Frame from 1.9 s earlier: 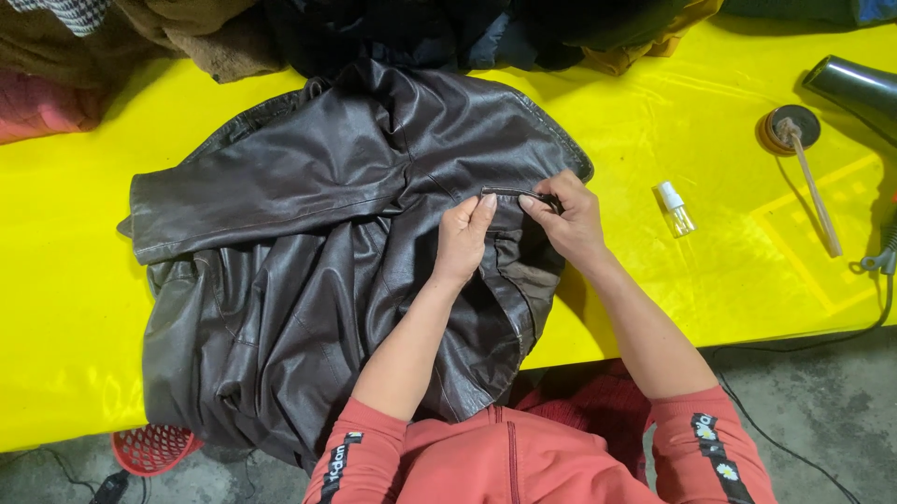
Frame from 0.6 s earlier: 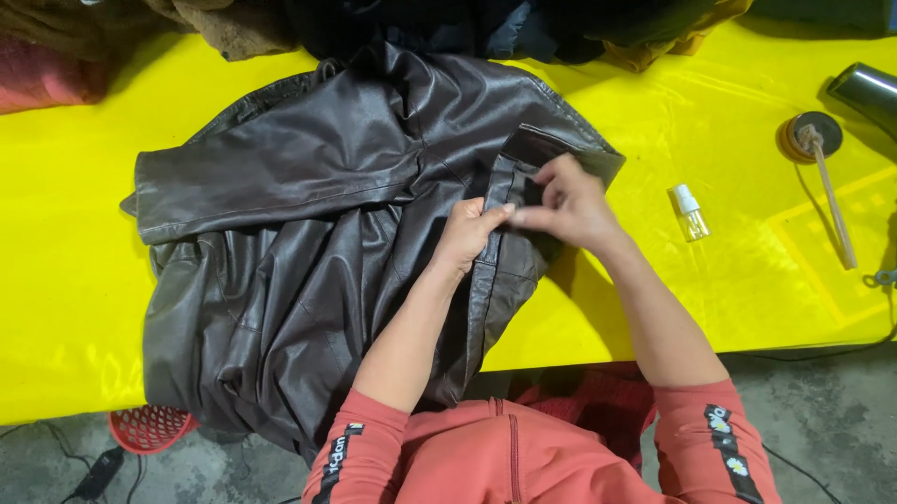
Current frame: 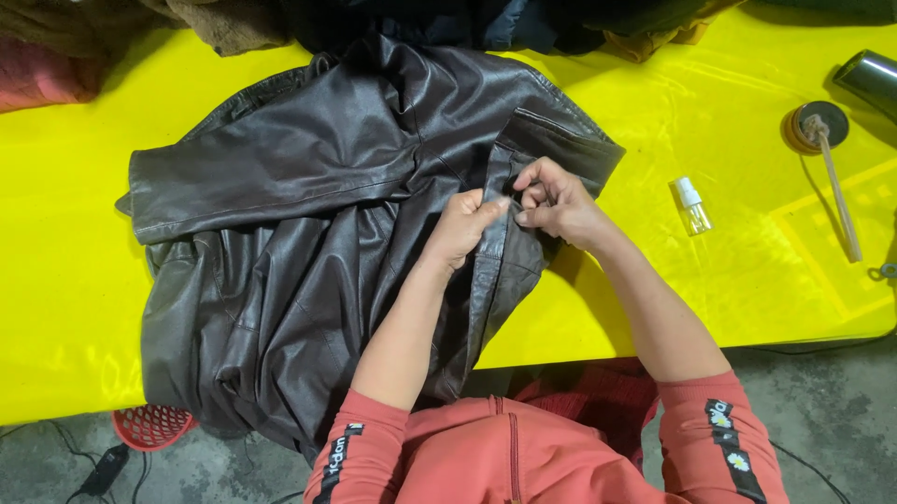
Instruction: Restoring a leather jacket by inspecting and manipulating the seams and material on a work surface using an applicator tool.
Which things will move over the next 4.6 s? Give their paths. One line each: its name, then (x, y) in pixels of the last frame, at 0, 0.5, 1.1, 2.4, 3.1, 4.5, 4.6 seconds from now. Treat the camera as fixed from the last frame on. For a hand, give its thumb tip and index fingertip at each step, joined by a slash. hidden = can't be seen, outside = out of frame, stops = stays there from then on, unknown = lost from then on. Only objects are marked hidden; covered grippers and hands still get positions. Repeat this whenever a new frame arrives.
small metal thread snips: hidden hidden hidden (535, 174) (505, 231) (530, 214) (531, 209)
left hand: (505, 206)/(505, 210) (521, 239)/(498, 176) (497, 235)/(476, 173) (503, 255)/(502, 221) (501, 256)/(496, 208) (501, 257)/(495, 195) (495, 248)/(494, 190)
right hand: (518, 221)/(516, 185) (516, 244)/(507, 183) (522, 232)/(508, 179) (542, 186)/(539, 159) (499, 246)/(494, 223) (507, 240)/(505, 211) (508, 236)/(508, 208)

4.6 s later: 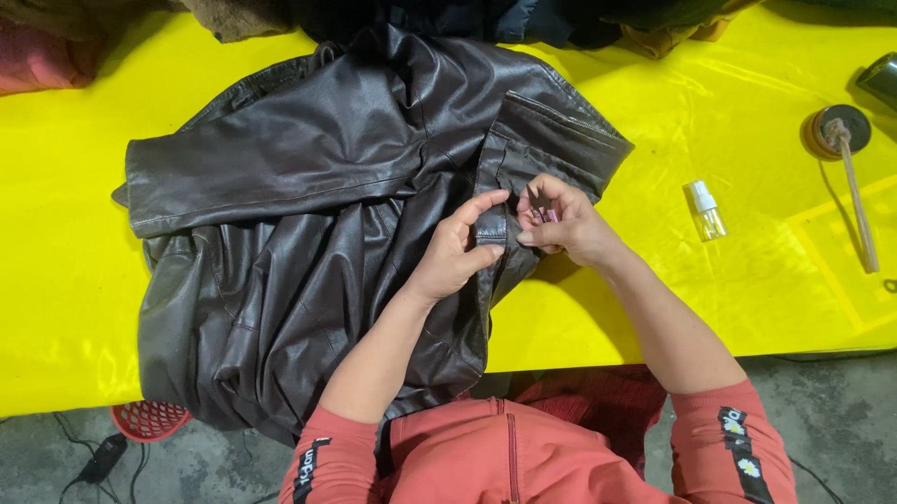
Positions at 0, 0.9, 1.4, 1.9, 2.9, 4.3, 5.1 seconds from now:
small metal thread snips: (541, 210) (540, 207) (501, 251) (503, 241) (509, 250) (521, 234) (512, 241)
left hand: (502, 250)/(503, 190) (509, 255)/(512, 215) (514, 261)/(508, 203) (503, 262)/(494, 192) (506, 262)/(501, 184) (513, 254)/(514, 220) (509, 263)/(515, 215)
right hand: (516, 238)/(517, 209) (517, 234)/(519, 209) (500, 268)/(488, 241) (501, 255)/(495, 229) (489, 247)/(487, 240) (513, 247)/(516, 213) (506, 253)/(498, 233)

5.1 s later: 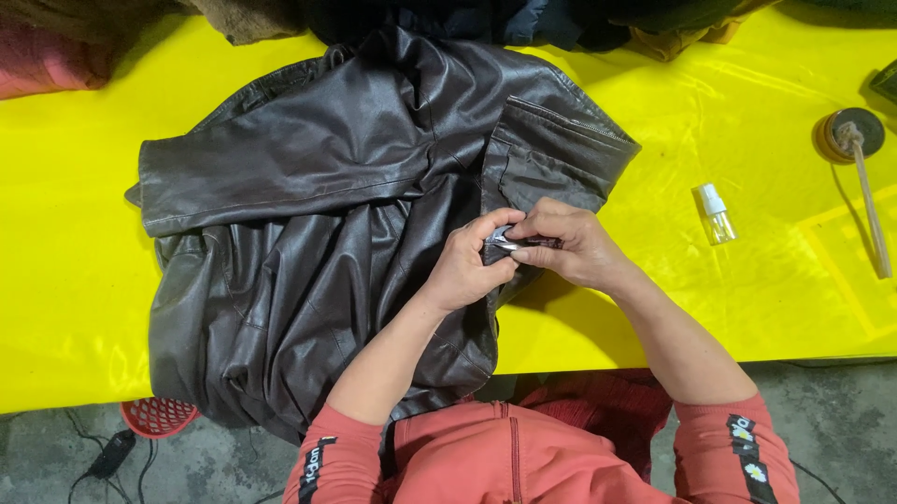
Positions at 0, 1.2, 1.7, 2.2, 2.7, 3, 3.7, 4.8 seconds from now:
small metal thread snips: (520, 244) (544, 211) (548, 224) (524, 255) (524, 245) (548, 221) (540, 231) (519, 241)
left hand: (516, 265)/(523, 218) (520, 266)/(504, 181) (509, 245)/(513, 236) (523, 254)/(523, 245) (519, 259)/(520, 253) (509, 253)/(513, 250) (506, 245)/(506, 235) (511, 259)/(515, 242)
right hand: (514, 255)/(506, 235) (513, 230)/(514, 205) (517, 221)/(514, 214) (510, 238)/(509, 237) (502, 238)/(501, 227) (516, 228)/(518, 230) (521, 247)/(511, 224) (519, 250)/(510, 229)

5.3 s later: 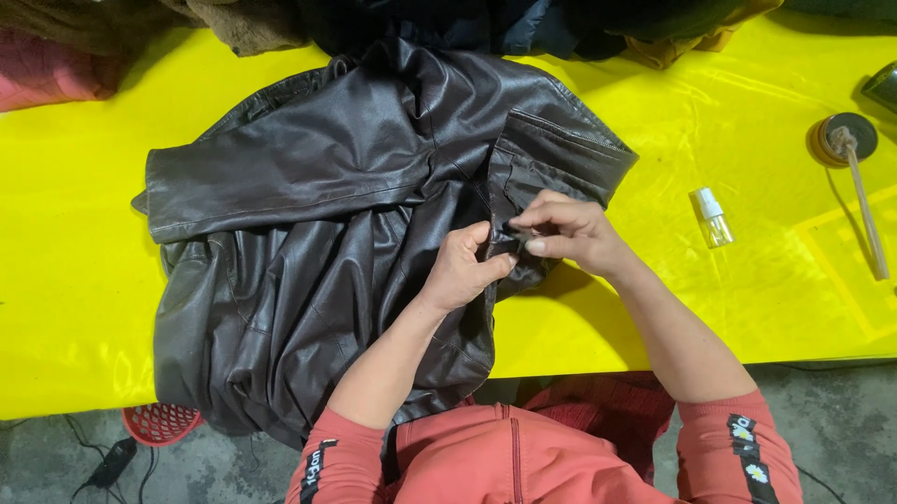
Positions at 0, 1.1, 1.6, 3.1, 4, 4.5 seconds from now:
small metal thread snips: (533, 232) (551, 217) (552, 221) (518, 244) (542, 229) (557, 203)
left hand: (512, 260)/(514, 247) (511, 254)/(510, 238) (510, 250)/(507, 229) (517, 263)/(511, 238) stops
right hand: (526, 245)/(517, 227) (521, 243)/(526, 218) (524, 251)/(525, 215) (513, 248)/(510, 231) (506, 245)/(509, 226) (528, 212)/(533, 199)

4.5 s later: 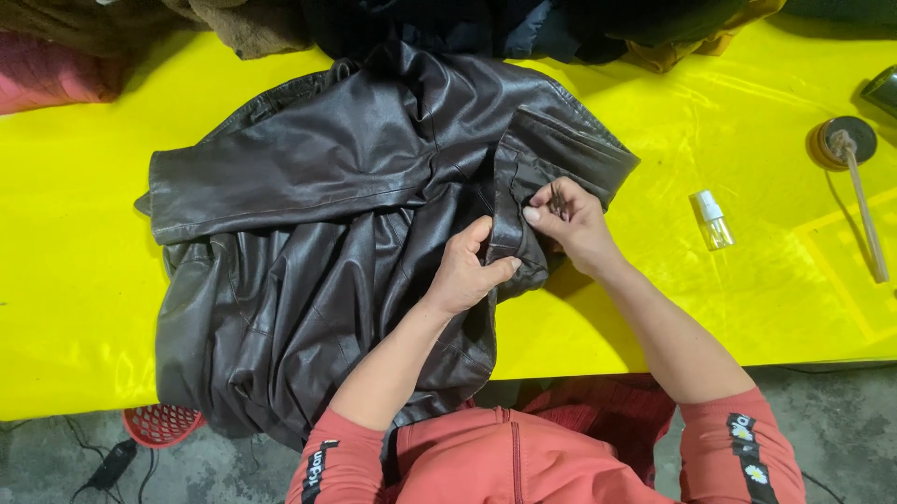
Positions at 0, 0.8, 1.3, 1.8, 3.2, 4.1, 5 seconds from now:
small metal thread snips: (558, 206) (552, 214) (549, 220) (519, 243) (548, 225) (549, 216) (547, 227)
left hand: (515, 265)/(515, 245) (497, 230)/(484, 217) (516, 252)/(512, 215) (513, 259)/(510, 209) (515, 262)/(509, 202) (502, 236)/(484, 186) (516, 262)/(518, 228)
right hand: (530, 214)/(535, 202) (519, 231)/(529, 209) (519, 239)/(524, 209) (512, 255)/(505, 229) (513, 251)/(522, 215) (513, 245)/(518, 205) (521, 252)/(525, 209)

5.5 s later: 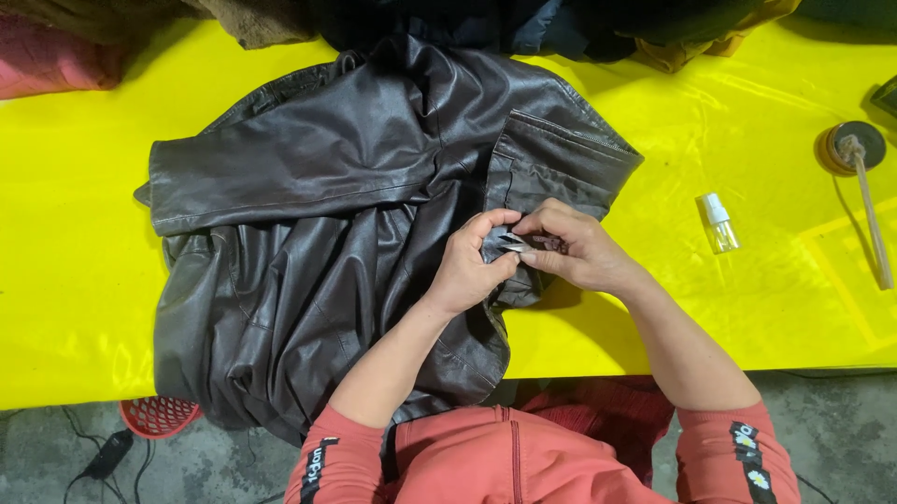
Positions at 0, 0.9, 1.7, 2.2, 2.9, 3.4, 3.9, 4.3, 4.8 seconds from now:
small metal thread snips: (530, 244) (529, 243) (561, 208) (549, 223) stops
left hand: (518, 261)/(518, 216) (523, 270)/(524, 220) (522, 267)/(521, 201) (504, 227)/(499, 188) (524, 254)/(517, 192) (522, 252)/(486, 172) (507, 226)/(507, 243) (502, 236)/(503, 251) (506, 233)/(502, 255)
right hand: (523, 257)/(517, 233) (520, 257)/(516, 237) (530, 220)/(531, 203) (517, 240)/(522, 209) (520, 234)/(531, 196) (520, 239)/(522, 198) (527, 240)/(527, 204) stops

